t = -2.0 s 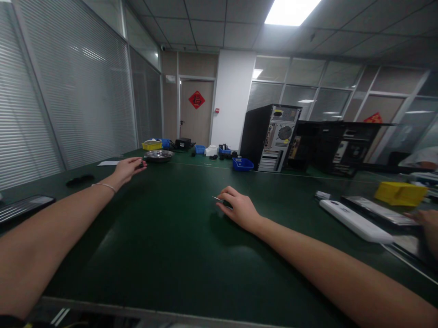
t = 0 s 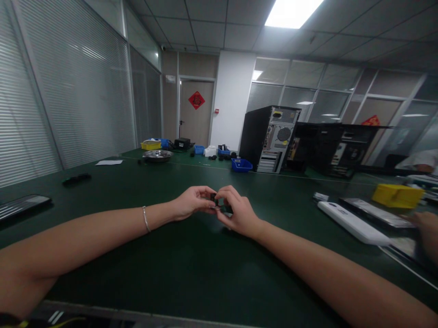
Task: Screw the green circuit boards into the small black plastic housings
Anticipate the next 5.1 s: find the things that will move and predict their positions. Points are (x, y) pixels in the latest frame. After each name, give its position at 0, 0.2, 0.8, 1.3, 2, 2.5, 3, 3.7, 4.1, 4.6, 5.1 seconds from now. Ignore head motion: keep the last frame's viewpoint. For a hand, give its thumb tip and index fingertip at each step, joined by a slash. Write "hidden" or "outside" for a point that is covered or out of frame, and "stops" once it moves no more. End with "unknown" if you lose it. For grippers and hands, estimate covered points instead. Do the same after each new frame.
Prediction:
small black-handled screwdriver: (225, 213) (224, 212) (224, 206) (222, 208) (226, 199) stops
small black plastic housing: (214, 197) (213, 196) (213, 194) (158, 164) (191, 177) (207, 197) stops
left hand: (217, 206)/(218, 197) (217, 205)/(217, 196) (217, 204)/(218, 195) (163, 156)/(163, 155) (193, 173)/(195, 173) (209, 194)/(213, 194) (210, 200)/(215, 194) stops
right hand: (219, 211)/(215, 201) (220, 210)/(216, 200) (219, 207)/(214, 197) (216, 209)/(211, 199) (219, 202)/(219, 197) stops

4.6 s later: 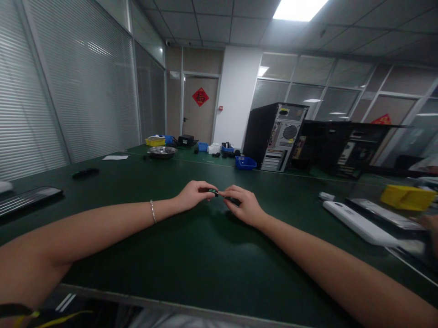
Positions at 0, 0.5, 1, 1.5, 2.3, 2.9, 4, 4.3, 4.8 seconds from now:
small green circuit board: (216, 192) hidden hidden hidden (213, 191) (215, 191) (216, 191) (216, 192) (205, 182)

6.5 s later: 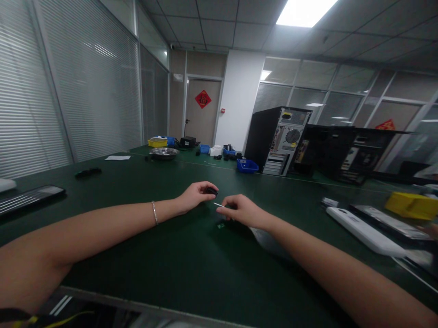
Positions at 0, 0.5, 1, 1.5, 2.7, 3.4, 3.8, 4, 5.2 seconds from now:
small black-handled screwdriver: (227, 207) (227, 220) (231, 202) (229, 201) (228, 204) (232, 199) (231, 204) stops
small black plastic housing: (212, 191) (210, 189) (215, 194) (218, 196) (138, 159) (212, 198) stops
small green circuit board: (220, 225) (221, 226) (223, 201) (219, 197) hidden hidden (215, 200) stops
left hand: (217, 199)/(219, 191) (214, 192)/(215, 185) (217, 196)/(220, 189) (221, 202)/(223, 192) (156, 154)/(157, 154) (215, 204)/(218, 199) stops
right hand: (219, 214)/(220, 215) (228, 229)/(213, 227) (224, 208)/(219, 201) (221, 202)/(221, 196) (221, 206)/(219, 201) (227, 202)/(225, 195) (225, 207)/(222, 202) stops

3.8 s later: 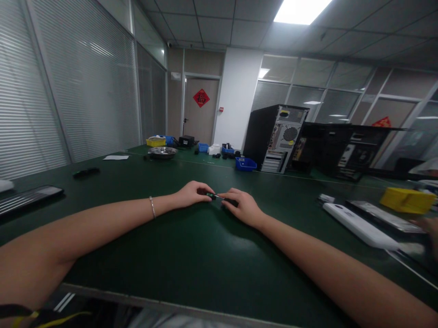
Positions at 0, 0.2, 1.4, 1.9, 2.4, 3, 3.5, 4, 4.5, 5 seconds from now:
left hand: (212, 201)/(216, 196) (212, 201)/(216, 196) (213, 203)/(217, 197) (214, 203)/(218, 198) (214, 203)/(218, 197) (214, 203)/(218, 198) (213, 196)/(217, 192) (212, 191)/(217, 193) (210, 199)/(217, 189) (214, 198)/(217, 196)

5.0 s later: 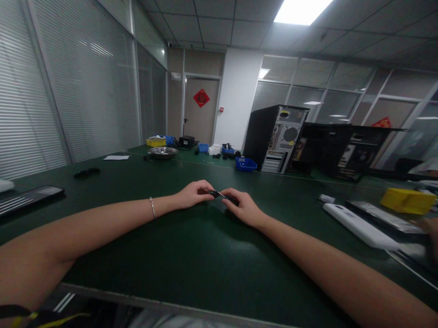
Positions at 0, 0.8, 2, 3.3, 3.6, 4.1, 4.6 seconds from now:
small black plastic housing: (214, 193) (213, 194) (214, 196) (214, 195) (214, 194) (214, 203) (213, 206)
left hand: (214, 199)/(217, 196) (213, 198)/(218, 194) (214, 200)/(220, 194) (215, 198)/(221, 193) (216, 197)/(220, 192) (216, 206)/(222, 207) (216, 205)/(222, 211)

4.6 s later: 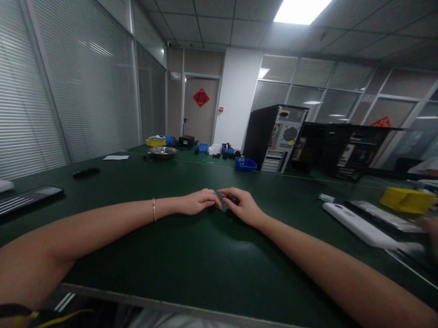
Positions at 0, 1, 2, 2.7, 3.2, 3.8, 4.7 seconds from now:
small black plastic housing: (213, 205) (212, 200) (215, 197) (186, 165) (196, 171) (213, 190) (215, 193)
small green circuit board: hidden (223, 209) (218, 197) hidden hidden (213, 190) (216, 193)
left hand: (216, 204)/(222, 210) (215, 211)/(221, 198) (218, 211)/(221, 195) (191, 162)/(191, 161) (199, 172)/(200, 170) (216, 195)/(219, 191) (217, 196)/(222, 194)
right hand: (222, 200)/(219, 194) (223, 211)/(221, 207) (219, 202)/(221, 197) (221, 198)/(220, 186) (224, 196)/(223, 188) (222, 199)/(221, 193) (222, 200)/(220, 194)

